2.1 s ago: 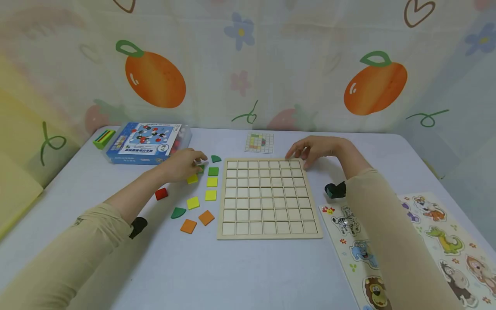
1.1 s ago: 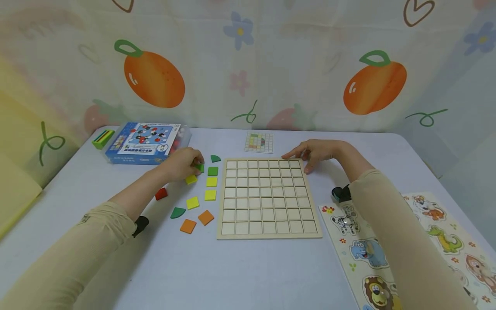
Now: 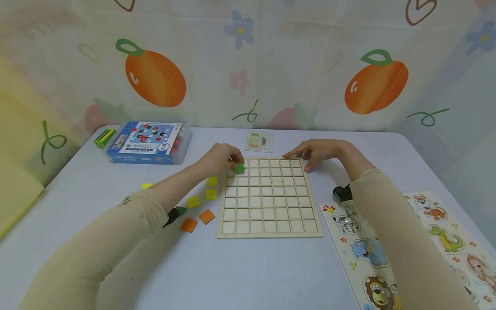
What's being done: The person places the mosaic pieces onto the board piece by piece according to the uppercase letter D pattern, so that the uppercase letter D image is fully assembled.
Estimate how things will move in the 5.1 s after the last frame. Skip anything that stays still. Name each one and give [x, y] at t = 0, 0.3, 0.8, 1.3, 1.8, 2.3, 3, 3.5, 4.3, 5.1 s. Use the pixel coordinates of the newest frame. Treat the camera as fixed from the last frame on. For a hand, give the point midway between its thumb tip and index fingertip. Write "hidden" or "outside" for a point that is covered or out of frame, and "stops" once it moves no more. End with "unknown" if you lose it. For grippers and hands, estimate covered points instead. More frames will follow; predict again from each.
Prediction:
light green square tile: [214, 171] [214, 171] [214, 171] [214, 171] [214, 171] [214, 171] [214, 171] [214, 170] [228, 163] [257, 167]
left hand: [235, 165] [239, 169] [238, 171] [235, 167] [215, 160] [210, 169] [211, 171] [212, 171] [223, 162] [252, 166]

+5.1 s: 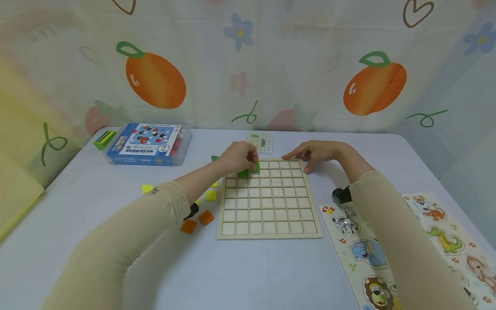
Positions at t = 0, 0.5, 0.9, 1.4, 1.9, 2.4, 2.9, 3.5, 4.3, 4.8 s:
yellow square tile: [191, 179] [191, 179] [191, 179] [191, 179] [191, 179] [191, 179] [191, 179] [191, 179] [195, 182] [216, 172]
left hand: [251, 167] [250, 170] [250, 171] [249, 171] [241, 167] [215, 169] [189, 175] [189, 181] [192, 182] [215, 171]

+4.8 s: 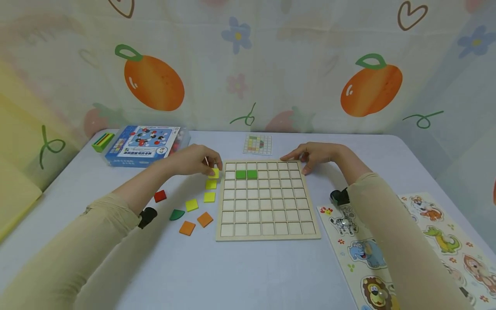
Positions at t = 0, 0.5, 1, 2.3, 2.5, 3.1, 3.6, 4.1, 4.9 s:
yellow square tile: [214, 173] [243, 166] [260, 170] [263, 174] stops
left hand: [213, 173] [241, 165] [257, 167] [248, 168] [235, 161] [212, 155] [210, 161] stops

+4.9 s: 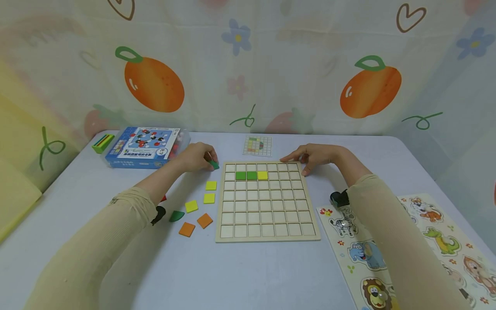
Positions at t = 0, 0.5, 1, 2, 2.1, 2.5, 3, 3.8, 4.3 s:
dark green quarter-circle tile: [215, 164] [224, 156] [256, 164] [276, 184] stops
left hand: [210, 166] [221, 157] [252, 164] [270, 182] [270, 182] [269, 183] [268, 182] [202, 181] [161, 194]

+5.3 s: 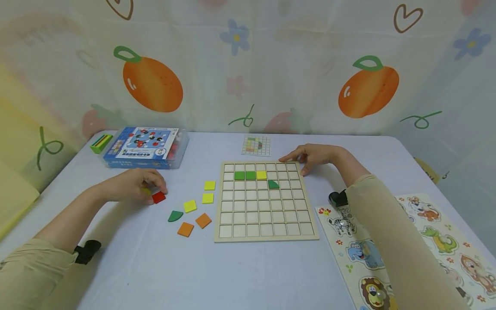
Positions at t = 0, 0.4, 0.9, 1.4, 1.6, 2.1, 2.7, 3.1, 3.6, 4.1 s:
red square tile: [158, 197] [162, 197] [176, 187] [206, 179] [222, 175] [254, 176] [274, 188] [276, 193] stops
left hand: [158, 198] [161, 197] [174, 189] [205, 181] [219, 177] [254, 177] [271, 187] [271, 191] stops

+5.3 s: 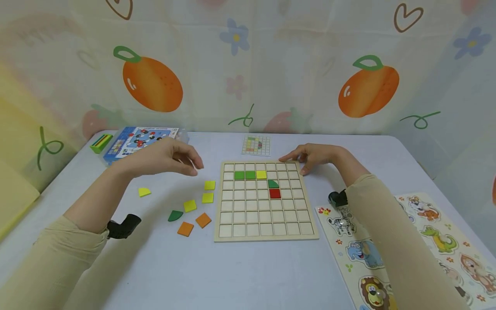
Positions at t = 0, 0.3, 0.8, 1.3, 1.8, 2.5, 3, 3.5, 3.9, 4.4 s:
dark green quarter-circle tile: [175, 216] [175, 216] [175, 216] [177, 215] [177, 214] [182, 203] [216, 184] [244, 185] [269, 202] [277, 202]
left hand: [195, 173] [172, 197] [172, 213] [173, 215] [172, 215] [177, 203] [213, 185] [244, 187] [266, 201] [275, 201]

